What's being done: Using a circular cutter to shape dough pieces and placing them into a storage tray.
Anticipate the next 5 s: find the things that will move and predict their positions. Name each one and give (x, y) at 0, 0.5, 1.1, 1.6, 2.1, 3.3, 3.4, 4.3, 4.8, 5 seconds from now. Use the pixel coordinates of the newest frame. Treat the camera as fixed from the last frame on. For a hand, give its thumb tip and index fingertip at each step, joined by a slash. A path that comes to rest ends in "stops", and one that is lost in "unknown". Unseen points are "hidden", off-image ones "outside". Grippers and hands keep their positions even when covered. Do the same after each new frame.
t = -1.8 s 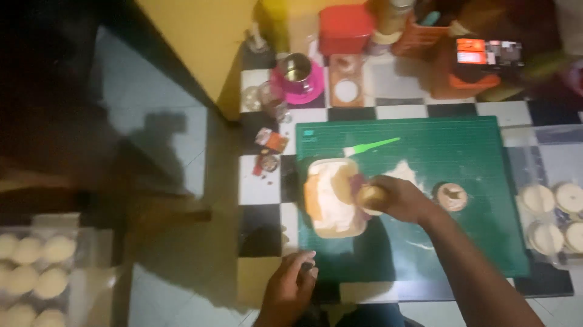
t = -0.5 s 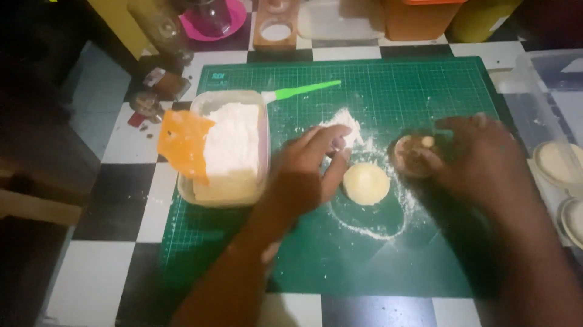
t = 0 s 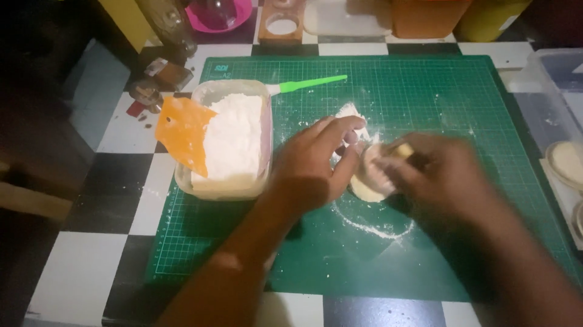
round wooden dough press with handle: (387, 164) (372, 181) (368, 183) (367, 181) (368, 184) (375, 173) (367, 181) (388, 169) (371, 177) (371, 179)
right hand: (387, 159)/(378, 156) (363, 179)/(362, 178) (361, 178)/(369, 185) (360, 180)/(365, 179) (360, 181)/(368, 184) (366, 173)/(372, 170) (358, 181)/(367, 184) (374, 168)/(374, 174) (365, 170)/(368, 175) (360, 178)/(364, 171)

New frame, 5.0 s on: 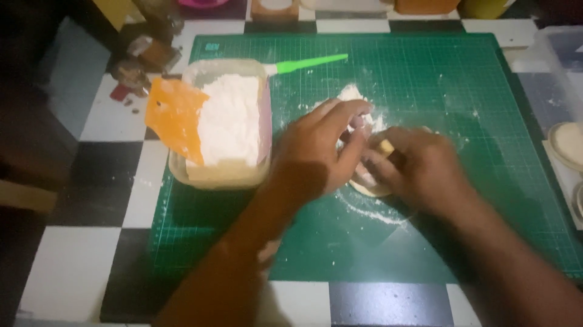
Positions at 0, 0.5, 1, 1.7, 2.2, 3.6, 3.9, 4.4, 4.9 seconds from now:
round dough piece: (367, 184) (367, 184) (367, 184) (367, 184) (367, 184) (367, 184) (367, 184) (367, 184) (381, 163)
round wooden dough press with handle: (378, 163) (383, 168) (384, 168) (380, 175) (395, 164) (400, 155) (384, 170) (433, 129) (436, 122)
right hand: (367, 162)/(371, 155) (373, 172)/(373, 169) (377, 170)/(378, 159) (371, 175)/(371, 175) (390, 155)/(386, 151) (391, 161)/(386, 147) (378, 171)/(378, 168) (427, 128)/(434, 119) (399, 180)/(385, 168)

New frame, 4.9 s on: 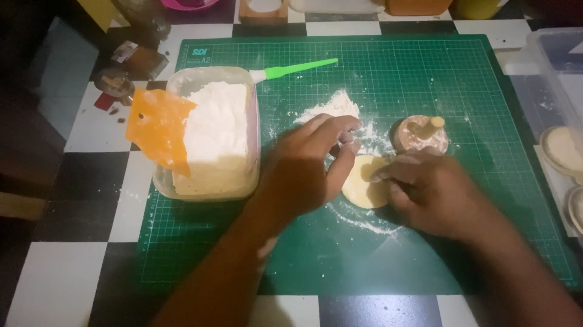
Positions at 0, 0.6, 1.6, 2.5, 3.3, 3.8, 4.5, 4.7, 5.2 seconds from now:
round dough piece: (366, 182) (364, 183) (368, 186) (363, 181) (363, 191) (360, 178) (359, 193) (360, 198) (367, 181)
right hand: (389, 191)/(375, 178) (370, 206)/(366, 193) (369, 192)/(370, 197) (367, 191)/(369, 201) (369, 182)/(373, 195) (367, 195)/(368, 190) (377, 177)/(365, 170) (372, 194)/(366, 187) (382, 203)/(370, 176)

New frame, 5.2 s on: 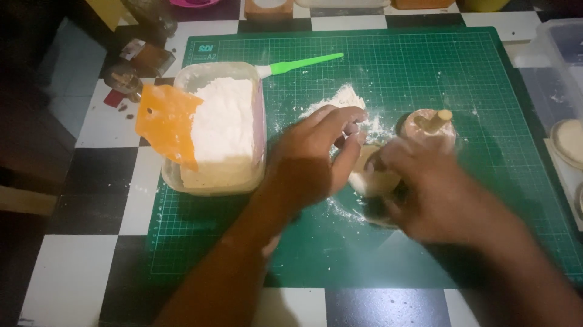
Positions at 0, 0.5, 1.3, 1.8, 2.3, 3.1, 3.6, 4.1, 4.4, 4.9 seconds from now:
round dough piece: (373, 173) (366, 175) (357, 187) (370, 169) (362, 185) (370, 166) stops
round wooden dough press with handle: (430, 130) (430, 130) (430, 130) (430, 130) (430, 130) (374, 164) (423, 152) (436, 189) (424, 197) (428, 160)
right hand: (388, 198)/(376, 171) (377, 201)/(390, 198) (377, 213)/(368, 192) (377, 212)/(374, 186) (385, 197)/(370, 183) (378, 168)/(375, 163) (423, 143)/(413, 150) (423, 186)/(429, 172) (417, 195)/(425, 189) (433, 152)/(450, 152)

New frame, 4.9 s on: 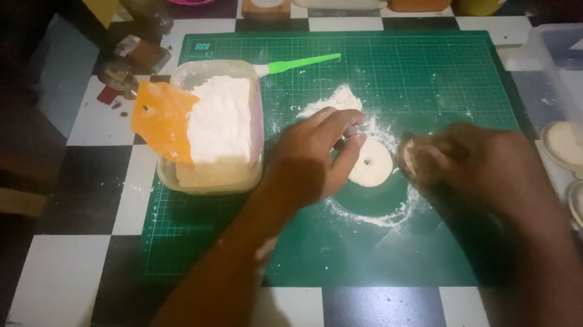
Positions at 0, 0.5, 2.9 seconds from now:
round dough piece: (368, 162) (373, 168) outside
round wooden dough press with handle: (424, 159) (431, 140) (431, 140)
left hand: (359, 137)/(363, 116) (357, 133)/(364, 129) outside
right hand: (430, 152)/(446, 151) (382, 167)/(371, 150) unknown

